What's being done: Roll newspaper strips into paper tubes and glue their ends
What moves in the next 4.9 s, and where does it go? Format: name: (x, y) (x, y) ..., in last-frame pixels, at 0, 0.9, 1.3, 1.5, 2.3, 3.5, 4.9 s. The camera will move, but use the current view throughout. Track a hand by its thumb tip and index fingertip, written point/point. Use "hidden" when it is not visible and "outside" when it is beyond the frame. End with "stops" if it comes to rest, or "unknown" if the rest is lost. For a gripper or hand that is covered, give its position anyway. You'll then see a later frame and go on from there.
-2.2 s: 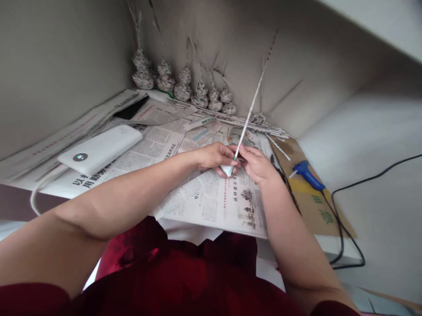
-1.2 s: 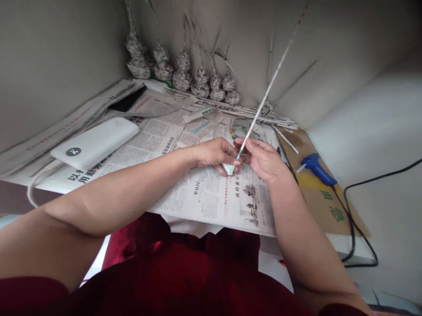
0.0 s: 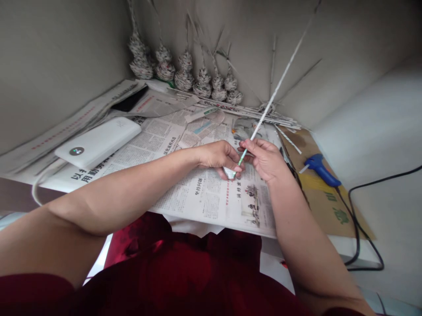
rolled newspaper tube with green marking: (274, 94) (283, 92) (290, 91) (294, 90) (292, 100) (322, 128) (295, 150)
left hand: (244, 172)/(245, 171) (243, 172)/(245, 171) (243, 171)/(246, 169) (243, 171)/(245, 169) (242, 172)/(247, 169) (228, 146)/(235, 141) (206, 102)/(204, 100)
right hand: (248, 141)/(245, 144) (251, 139)/(245, 142) (252, 138)/(250, 143) (255, 137)/(249, 139) (254, 138)/(250, 141) (262, 131)/(258, 137) (259, 132)/(250, 130)

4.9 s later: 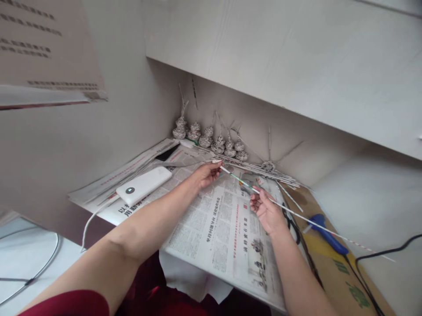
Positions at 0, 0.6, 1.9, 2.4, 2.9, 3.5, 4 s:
rolled newspaper tube with green marking: (290, 211) (279, 190) (253, 241) (259, 236) (247, 245) (246, 243) (256, 238)
left hand: (222, 163)/(221, 162) (203, 149)/(203, 150) (212, 152)/(213, 152) (213, 153)/(213, 154) (215, 154)/(215, 155) stops
right hand: (261, 191)/(254, 188) (257, 199)/(256, 185) (273, 280)/(264, 297) (280, 278)/(280, 266) (267, 284)/(263, 302) (267, 290)/(262, 308) (270, 275)/(266, 280)

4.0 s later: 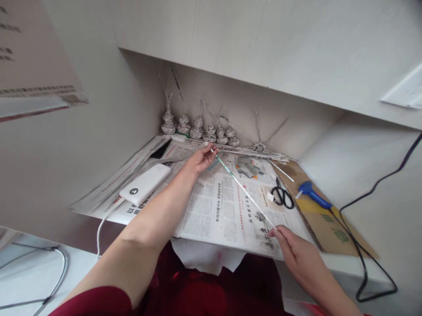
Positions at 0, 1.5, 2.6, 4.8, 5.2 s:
right hand: (274, 234)/(271, 240) (269, 232)/(270, 234) (299, 243)/(289, 251) (263, 216)/(264, 217) (262, 214)/(265, 229)

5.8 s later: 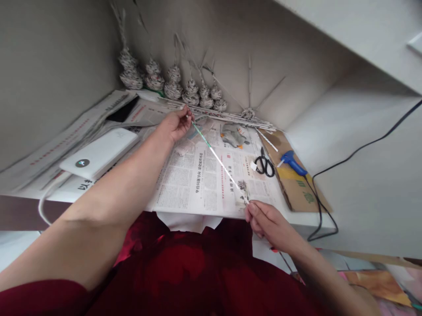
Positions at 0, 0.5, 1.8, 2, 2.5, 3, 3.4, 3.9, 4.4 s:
rolled newspaper tube with green marking: (237, 186) (237, 185) (227, 189) (229, 182) (221, 183) (227, 180) (220, 188) (231, 161) (232, 182)
left hand: (186, 108)/(186, 107) (186, 107)/(186, 108) (189, 107)/(189, 106) (190, 107)/(190, 109) (191, 106)/(191, 105) (189, 104)/(189, 106) (190, 104)/(190, 105) (187, 108)/(187, 107) (193, 111)/(194, 111)
right hand: (250, 204)/(250, 219) (242, 198)/(240, 197) (231, 186)/(233, 201) (227, 182)/(224, 190) (224, 181)/(229, 198) (222, 166)/(220, 177) (218, 172)/(215, 187) (229, 165)/(230, 162) (224, 168)/(224, 181)

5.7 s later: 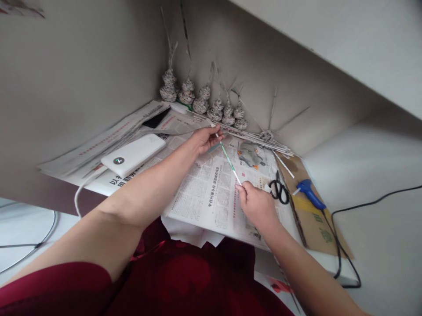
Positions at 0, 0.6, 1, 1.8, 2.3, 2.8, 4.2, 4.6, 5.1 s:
rolled newspaper tube with green marking: (241, 186) (247, 216) (247, 211) (245, 213) (248, 208) (246, 211) (241, 215) (235, 197) (232, 173)
left hand: (219, 126)/(220, 127) (221, 127)/(222, 127) (221, 128)/(222, 127) (226, 131)/(226, 133) (226, 132)/(227, 133) (229, 133)/(229, 135) (227, 135)/(227, 137) stops
right hand: (239, 187)/(240, 194) (234, 183)/(229, 190) (238, 178)/(236, 191) (234, 172)/(235, 187) (233, 165)/(235, 179) (241, 175)/(233, 184) (234, 175)/(229, 184) (231, 175)/(229, 184) (230, 172)/(230, 179)

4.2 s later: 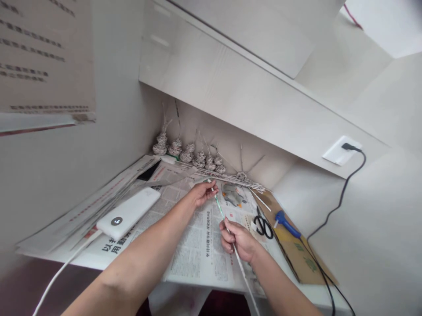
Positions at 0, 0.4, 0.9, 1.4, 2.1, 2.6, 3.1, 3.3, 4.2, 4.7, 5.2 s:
rolled newspaper tube with green marking: (237, 257) (229, 240) (222, 215) (249, 255) (243, 259) (241, 253) (238, 242) (240, 243) (238, 245) stops
right hand: (225, 217)/(222, 227) (222, 217)/(221, 227) (221, 215)/(221, 222) (230, 217)/(228, 228) (226, 214)/(226, 226) (220, 202)/(218, 212) (224, 203)/(219, 214) (225, 203)/(219, 214) (224, 204)/(222, 215) (224, 204)/(217, 205) (223, 205)/(221, 216)

